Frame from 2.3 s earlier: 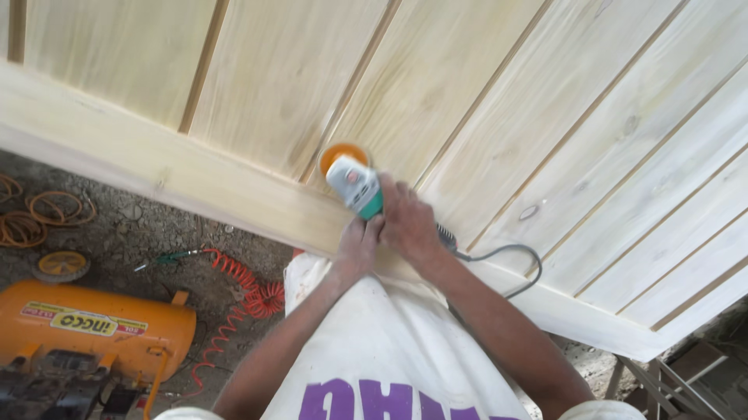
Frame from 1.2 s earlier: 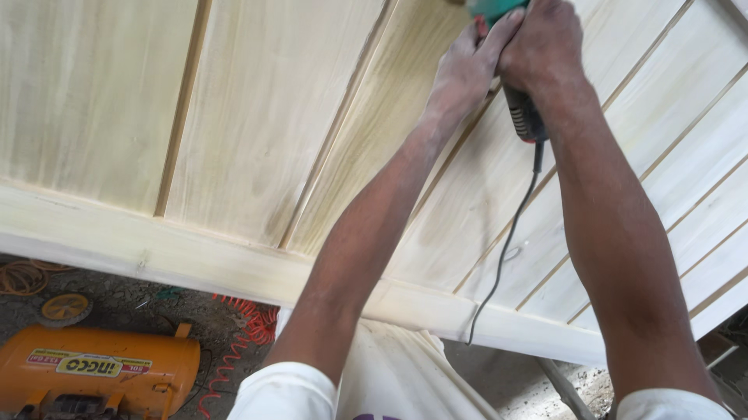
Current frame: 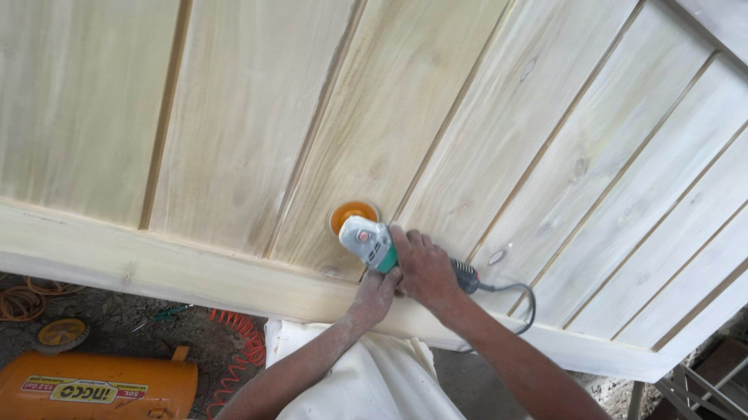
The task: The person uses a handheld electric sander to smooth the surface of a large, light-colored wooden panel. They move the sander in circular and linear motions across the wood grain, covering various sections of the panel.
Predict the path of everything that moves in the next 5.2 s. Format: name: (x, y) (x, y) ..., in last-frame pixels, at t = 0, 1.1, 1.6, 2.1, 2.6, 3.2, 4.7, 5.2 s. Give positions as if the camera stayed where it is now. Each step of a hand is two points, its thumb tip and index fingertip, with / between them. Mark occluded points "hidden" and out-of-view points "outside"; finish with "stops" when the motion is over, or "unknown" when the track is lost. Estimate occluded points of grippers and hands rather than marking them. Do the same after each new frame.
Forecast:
green and silver corded electric sander with orange disc: (383, 255) outside (445, 116) (396, 251) (434, 138) (384, 234) (507, 100) (408, 237)
left hand: (397, 268)/(402, 263) outside (454, 133)/(445, 131) (408, 261)/(407, 254) (440, 159)/(436, 154) (395, 246)/(399, 245) (494, 54)/(480, 64) (413, 248)/(410, 238)
right hand: (400, 276)/(395, 227) outside (437, 133)/(466, 94) (408, 263)/(411, 220) (431, 167)/(449, 121) (401, 249)/(396, 202) unknown

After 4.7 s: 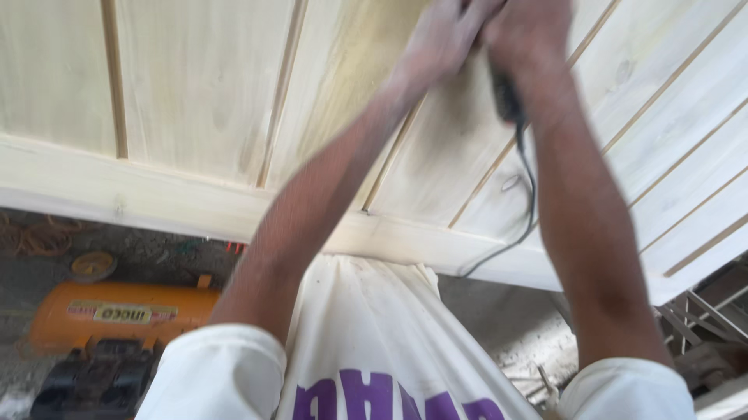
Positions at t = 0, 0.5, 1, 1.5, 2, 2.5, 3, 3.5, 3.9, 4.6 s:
green and silver corded electric sander with orange disc: (500, 64) (387, 222) (400, 189) (400, 198) (384, 216) (371, 211) (440, 54) outside (408, 8) (340, 185)
left hand: (482, 5)/(470, 16) (392, 235)/(392, 222) (401, 209)/(401, 200) (401, 218)/(404, 205) (388, 235)/(390, 228) (380, 229)/(379, 223) (366, 183)/(355, 124) (428, 42)/outside (396, 213)/(383, 173) (350, 205)/(353, 188)

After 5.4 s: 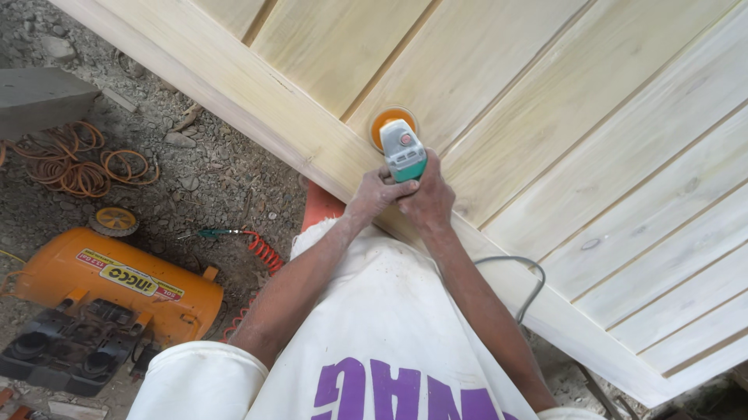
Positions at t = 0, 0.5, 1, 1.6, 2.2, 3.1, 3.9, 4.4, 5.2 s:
green and silver corded electric sander with orange disc: (409, 168) (399, 159) (448, 200) (441, 125) (439, 143) outside outside outside outside
left hand: (413, 185)/(410, 171) (407, 177)/(403, 165) (453, 212)/(447, 197) (451, 149)/(443, 142) (449, 158)/(446, 148) outside outside outside outside
right hand: (398, 187)/(425, 152) (393, 182)/(420, 143) (441, 212)/(467, 181) (441, 154)/(465, 114) (441, 162)/(467, 113) outside outside outside outside

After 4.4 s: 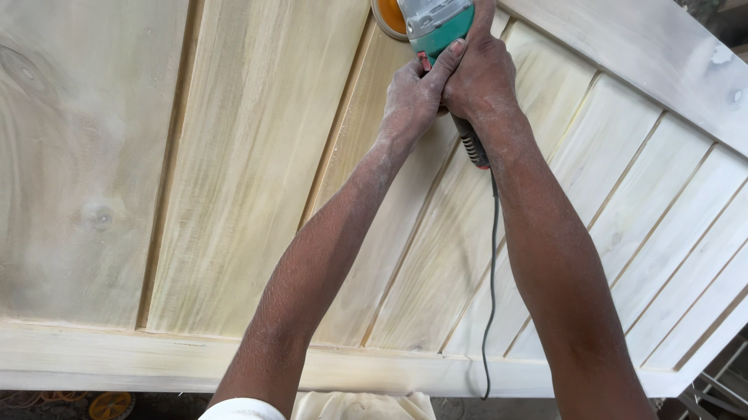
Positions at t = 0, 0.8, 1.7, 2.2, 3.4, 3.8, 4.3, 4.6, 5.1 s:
green and silver corded electric sander with orange disc: (444, 33) (490, 147) (465, 137) (397, 159) (470, 170) (427, 134) (390, 175) (429, 123) (473, 137)
left hand: (456, 50)/(451, 79) (504, 169)/(477, 177) (476, 165)/(456, 177) (416, 183)/(410, 182) (481, 196)/(460, 194) (438, 159)/(426, 163) (405, 195)/(399, 190) (441, 151)/(431, 157) (483, 168)/(459, 167)
right hand: (434, 59)/outside (466, 158)/(516, 137) (435, 156)/(489, 127) (393, 184)/(427, 144) (444, 184)/(495, 156) (405, 151)/(453, 118) (381, 195)/(418, 155) (407, 144)/(458, 112) (443, 155)/(497, 131)

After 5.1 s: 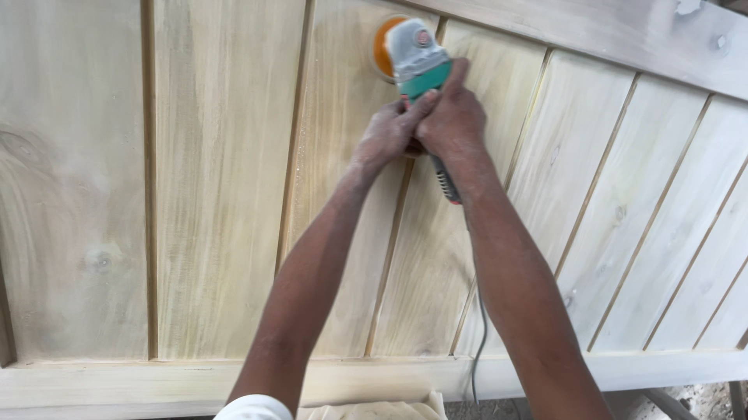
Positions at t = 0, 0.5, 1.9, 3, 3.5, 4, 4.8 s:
green and silver corded electric sander with orange disc: (427, 79) (371, 170) (355, 70) (413, 317) (456, 161) (465, 132) (445, 368)
left hand: (431, 95)/(427, 114) (384, 178)/(397, 177) (368, 81)/(386, 96) (427, 324)/(433, 312) (472, 176)/(472, 188) (469, 125)/(467, 144) (455, 385)/(448, 366)
right hand: (408, 104)/(449, 71) (387, 185)/(389, 140) (370, 98)/(391, 50) (429, 332)/(426, 281) (461, 188)/(474, 141) (456, 142)/(471, 125) (446, 380)/(451, 347)

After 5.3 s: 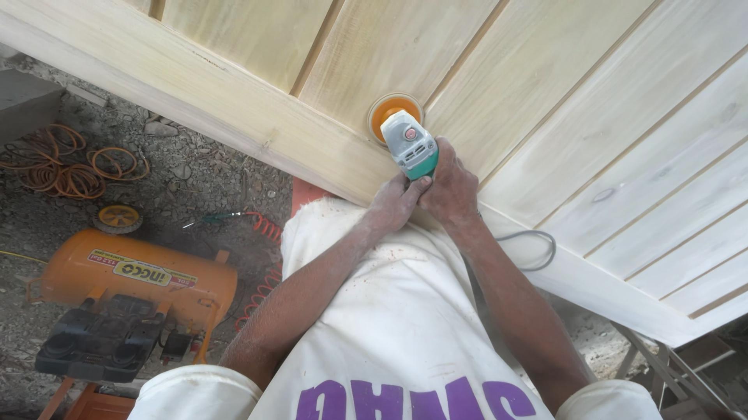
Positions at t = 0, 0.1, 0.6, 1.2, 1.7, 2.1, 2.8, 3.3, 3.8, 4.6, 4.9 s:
green and silver corded electric sander with orange disc: (421, 162) (420, 162) (399, 157) (439, 98) (434, 96) outside outside outside (403, 140) (411, 155) (424, 171)
left hand: (427, 177)/(422, 171) (426, 177)/(421, 173) (408, 174)/(407, 172) (444, 114)/(436, 119) (443, 112)/(438, 117) outside/(502, 9) outside outside (411, 151)/(409, 145) (418, 169)/(416, 162) (427, 185)/(424, 177)
right hand: (419, 175)/(439, 139) (419, 175)/(440, 139) (407, 173)/(421, 135) (441, 111)/(461, 73) (445, 109)/(459, 65) outside outside outside (411, 152)/(421, 109) (416, 169)/(427, 131) (424, 184)/(441, 147)

